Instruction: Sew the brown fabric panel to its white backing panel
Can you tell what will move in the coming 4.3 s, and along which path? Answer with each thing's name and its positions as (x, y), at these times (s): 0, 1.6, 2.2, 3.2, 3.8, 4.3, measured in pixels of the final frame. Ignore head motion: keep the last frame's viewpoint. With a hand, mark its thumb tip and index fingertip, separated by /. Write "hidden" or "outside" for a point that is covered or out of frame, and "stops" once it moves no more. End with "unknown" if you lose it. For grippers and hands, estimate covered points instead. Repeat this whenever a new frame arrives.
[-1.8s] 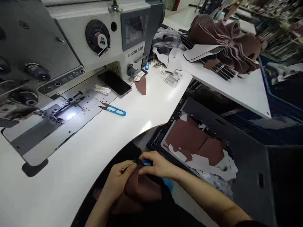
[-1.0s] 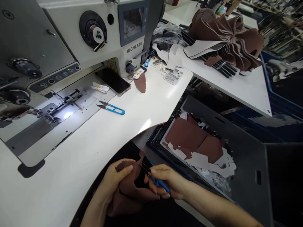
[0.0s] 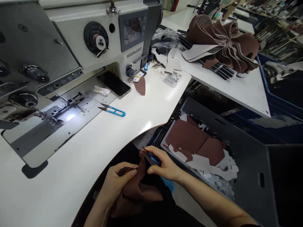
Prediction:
blue thread snips: (151, 157) (151, 145) (151, 177) (144, 161) (151, 152) (149, 174)
bunch of brown fabric pieces: (135, 189) (138, 173) (130, 192) (135, 192) (134, 189) (131, 188)
right hand: (145, 173)/(142, 157) (148, 154)/(147, 149) (145, 165)/(142, 184) (136, 174)/(138, 164) (145, 157)/(144, 154) (146, 165)/(142, 180)

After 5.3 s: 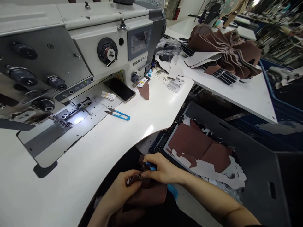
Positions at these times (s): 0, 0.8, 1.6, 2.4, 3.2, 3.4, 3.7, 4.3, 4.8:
blue thread snips: (150, 166) (154, 179) (154, 171) (154, 157) (158, 178) (158, 178) (161, 170) (149, 165) (152, 158)
bunch of brown fabric pieces: (144, 192) (137, 193) (145, 200) (141, 190) (138, 193) (138, 193) (142, 195) (142, 193) (137, 190)
left hand: (140, 180)/(144, 175) (135, 171)/(137, 165) (143, 180)/(144, 182) (135, 170)/(140, 163) (140, 171)/(139, 167) (141, 171)/(140, 168) (141, 175)/(141, 173) (140, 174)/(135, 178) (130, 168)/(123, 177)
right hand: (140, 176)/(145, 170) (149, 169)/(147, 184) (152, 163)/(148, 179) (144, 162)/(148, 163) (152, 167)/(152, 183) (151, 168)/(150, 183) (155, 158)/(152, 168) (143, 180)/(136, 165) (145, 163)/(146, 160)

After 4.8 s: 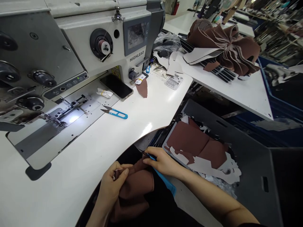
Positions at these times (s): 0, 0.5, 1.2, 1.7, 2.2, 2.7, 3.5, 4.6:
blue thread snips: (151, 157) (152, 179) (151, 179) (147, 163) (156, 150) (154, 176) (152, 182) (152, 164)
left hand: (129, 167)/(122, 176) (130, 165)/(122, 173) (132, 168)/(126, 175) (133, 172)/(127, 178) (129, 176)/(123, 180) (130, 173)/(122, 178) (134, 170)/(129, 169) (139, 177)/(141, 173)
right hand: (144, 162)/(145, 159) (147, 171)/(152, 181) (145, 170)/(151, 182) (141, 175)/(140, 161) (149, 155)/(147, 151) (150, 166)/(150, 184) (147, 169)/(151, 185) (142, 172)/(146, 170)

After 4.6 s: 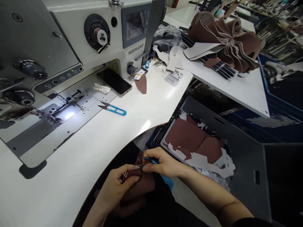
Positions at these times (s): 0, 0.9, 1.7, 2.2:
blue thread snips: (151, 161) (150, 167) (154, 173) (149, 164)
left hand: (139, 174)/(140, 170) (134, 162)/(136, 161) (136, 165)/(137, 165) (137, 168)/(138, 169)
right hand: (142, 169)/(146, 167) (150, 161)/(148, 173) (149, 163)/(148, 180) (150, 163)/(148, 171)

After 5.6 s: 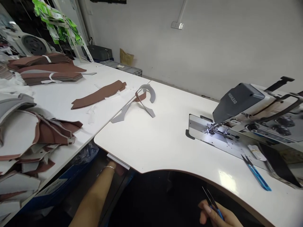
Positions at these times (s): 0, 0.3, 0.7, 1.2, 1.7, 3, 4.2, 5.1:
blue thread snips: hidden (200, 197) (184, 170) (218, 146) (226, 152) (233, 158) stops
large brown fabric panel: hidden (117, 182) (157, 181) (181, 153) (170, 152) (163, 147) (163, 147) (160, 148)

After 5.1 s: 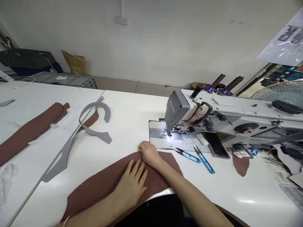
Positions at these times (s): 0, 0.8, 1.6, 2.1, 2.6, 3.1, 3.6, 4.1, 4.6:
large brown fabric panel: (121, 183) (114, 194) stops
left hand: (145, 186)/(147, 171) (138, 187)/(143, 174) (140, 187)/(143, 175) (142, 188)/(143, 175) (142, 187)/(143, 174) (141, 188)/(142, 175) (141, 189)/(142, 174) (140, 190)/(142, 175) (134, 189)/(138, 175)
right hand: (141, 148)/(139, 150) (136, 153)/(134, 154) (131, 151)/(130, 154) (130, 155)/(129, 158) (125, 155)/(121, 155) (115, 160)/(114, 162) (117, 153)/(114, 156) (117, 155)/(114, 159) (112, 165)/(113, 167)

